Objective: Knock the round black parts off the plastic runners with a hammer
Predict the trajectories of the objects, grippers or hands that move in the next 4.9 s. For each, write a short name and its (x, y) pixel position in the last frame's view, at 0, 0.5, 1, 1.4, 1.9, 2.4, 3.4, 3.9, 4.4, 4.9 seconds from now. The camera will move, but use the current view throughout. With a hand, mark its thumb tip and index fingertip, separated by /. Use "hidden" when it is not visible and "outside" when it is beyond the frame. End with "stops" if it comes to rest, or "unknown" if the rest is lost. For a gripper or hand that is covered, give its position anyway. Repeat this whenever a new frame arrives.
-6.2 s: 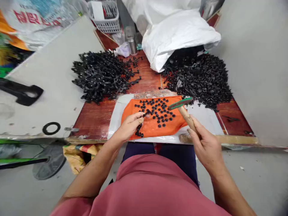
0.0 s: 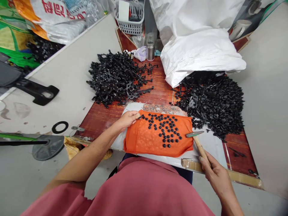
wooden-handled hammer with green head: hidden hidden (207, 148) (169, 126) (165, 118) (164, 121) (177, 131) (177, 131) (177, 131) (166, 126)
black plastic runner: (139, 118) (139, 119) (140, 119) (139, 118) (140, 118) (132, 119) (138, 116) (138, 127) (139, 128) (141, 127)
left hand: (143, 115)/(138, 119) (143, 116)/(138, 120) (142, 117)/(136, 122) (143, 116)/(137, 121) (142, 116)/(138, 121) (129, 117)/(140, 119) (140, 119)/(138, 119) (141, 117)/(140, 123) (143, 120)/(141, 123) (144, 119)/(141, 122)

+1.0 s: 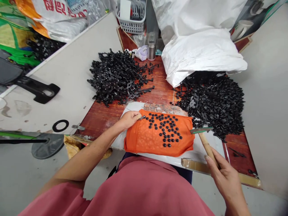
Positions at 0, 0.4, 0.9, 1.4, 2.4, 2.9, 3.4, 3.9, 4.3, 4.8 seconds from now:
wooden-handled hammer with green head: (207, 148) (169, 126) (165, 118) (164, 121) (178, 131) (178, 131) (178, 131) (166, 125) (166, 127) (167, 125)
black plastic runner: (140, 118) (140, 118) (141, 118) (133, 118) (138, 115) (138, 126) (140, 127) (141, 127) (142, 127) (140, 122)
left hand: (142, 117)/(137, 121) (143, 116)/(138, 120) (142, 116)/(138, 121) (130, 117)/(140, 119) (141, 118)/(139, 118) (142, 117)/(140, 122) (144, 119)/(141, 122) (144, 118)/(142, 121) (144, 119)/(142, 123) (137, 123)/(143, 126)
right hand: (206, 156)/(206, 146) (171, 131)/(168, 120) (164, 125)/(162, 113) (164, 122)/(159, 113) (179, 134)/(175, 124) (179, 135)/(176, 126) (179, 135)/(176, 126) (168, 129)/(164, 118) (167, 129)/(161, 119) (169, 127)/(161, 116)

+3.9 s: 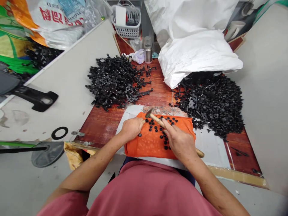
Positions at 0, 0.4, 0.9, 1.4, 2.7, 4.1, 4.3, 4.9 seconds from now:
wooden-handled hammer with green head: (166, 127) (166, 129) (167, 126) (178, 126) (168, 123) (209, 146) (206, 145) (205, 145)
black plastic runner: (141, 130) (142, 130) (140, 125) (139, 120) (144, 114) hidden hidden hidden
left hand: (144, 121)/(141, 124) (143, 122)/(142, 125) (137, 126)/(144, 129) (144, 116)/(143, 114) (148, 111)/(149, 110) unknown
right hand: (168, 131)/(163, 120) (168, 131)/(161, 121) (169, 128)/(161, 118) (178, 129)/(175, 117) (169, 125)/(165, 114) (211, 153)/(209, 140) (209, 152)/(207, 142) (209, 152)/(206, 141)

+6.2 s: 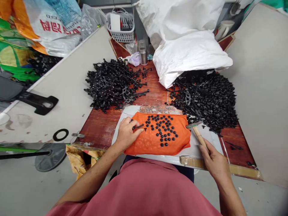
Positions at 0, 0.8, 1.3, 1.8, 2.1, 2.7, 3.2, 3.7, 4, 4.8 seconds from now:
wooden-handled hammer with green head: (201, 139) (201, 139) (201, 140) (202, 140) (202, 140) (202, 141) (177, 137) (167, 134) stops
black plastic runner: (137, 126) (134, 124) (141, 128) (143, 127) (143, 127) (143, 128) (141, 128) (142, 129) (140, 128) (139, 128)
left hand: (141, 127)/(139, 127) (138, 124)/(137, 127) (142, 127)/(141, 132) (143, 126)/(142, 131) (142, 127)/(141, 132) (142, 126)/(142, 131) (141, 129)/(142, 132) (140, 129)/(142, 132) (141, 129)/(143, 125) (137, 127)/(139, 129)
right hand: (201, 145)/(203, 138) (200, 145)/(203, 138) (200, 146)/(204, 138) (200, 146)/(204, 139) (200, 146)/(204, 139) (200, 146)/(203, 139) (179, 141)/(175, 130) (167, 138)/(163, 128) stops

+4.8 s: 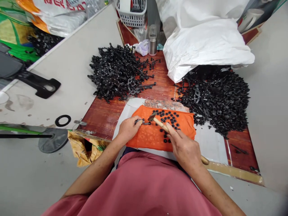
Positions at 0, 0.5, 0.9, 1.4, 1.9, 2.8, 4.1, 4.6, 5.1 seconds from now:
wooden-handled hammer with green head: (171, 133) (188, 135) (189, 140) (178, 133) (174, 128) (171, 131) (180, 136) (180, 136) (177, 132)
black plastic runner: (142, 122) (146, 124) (150, 123) (151, 123) (150, 122) (148, 119) (143, 116) (144, 119) (142, 122)
left hand: (141, 121)/(142, 123) (145, 118)/(142, 124) (148, 118)/(146, 123) (149, 117)/(146, 122) (147, 115)/(146, 119) (144, 119)/(143, 114) (141, 115)/(140, 119) (147, 115)/(145, 120) (145, 117)/(145, 120)
right hand: (169, 136)/(165, 124) (188, 140)/(187, 128) (189, 145)/(188, 134) (179, 138)/(175, 126) (172, 132)/(169, 121) (171, 134)/(166, 122) (180, 140)/(177, 129) (180, 140)/(177, 129) (177, 135)/(174, 124)

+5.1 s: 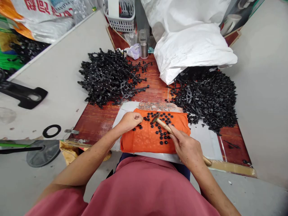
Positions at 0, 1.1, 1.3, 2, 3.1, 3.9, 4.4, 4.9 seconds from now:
wooden-handled hammer with green head: (173, 133) (168, 130) (172, 131) (172, 127) (172, 128) (167, 124) (164, 126) (199, 142)
black plastic runner: (138, 125) (139, 124) (139, 124) (141, 124) (140, 124) (141, 124) (141, 126) (103, 49)
left hand: (140, 120)/(140, 123) (141, 120)/(140, 124) (141, 121)/(141, 124) (142, 119)/(141, 124) (142, 120)/(142, 123) (142, 119)/(141, 125) (143, 121)/(142, 125) (112, 53)/(110, 43)
right hand: (173, 135)/(169, 125) (165, 131)/(161, 122) (168, 131)/(164, 121) (170, 130)/(167, 119) (170, 130)/(166, 120) (166, 128)/(162, 117) (164, 129)/(160, 118) (203, 150)/(200, 139)

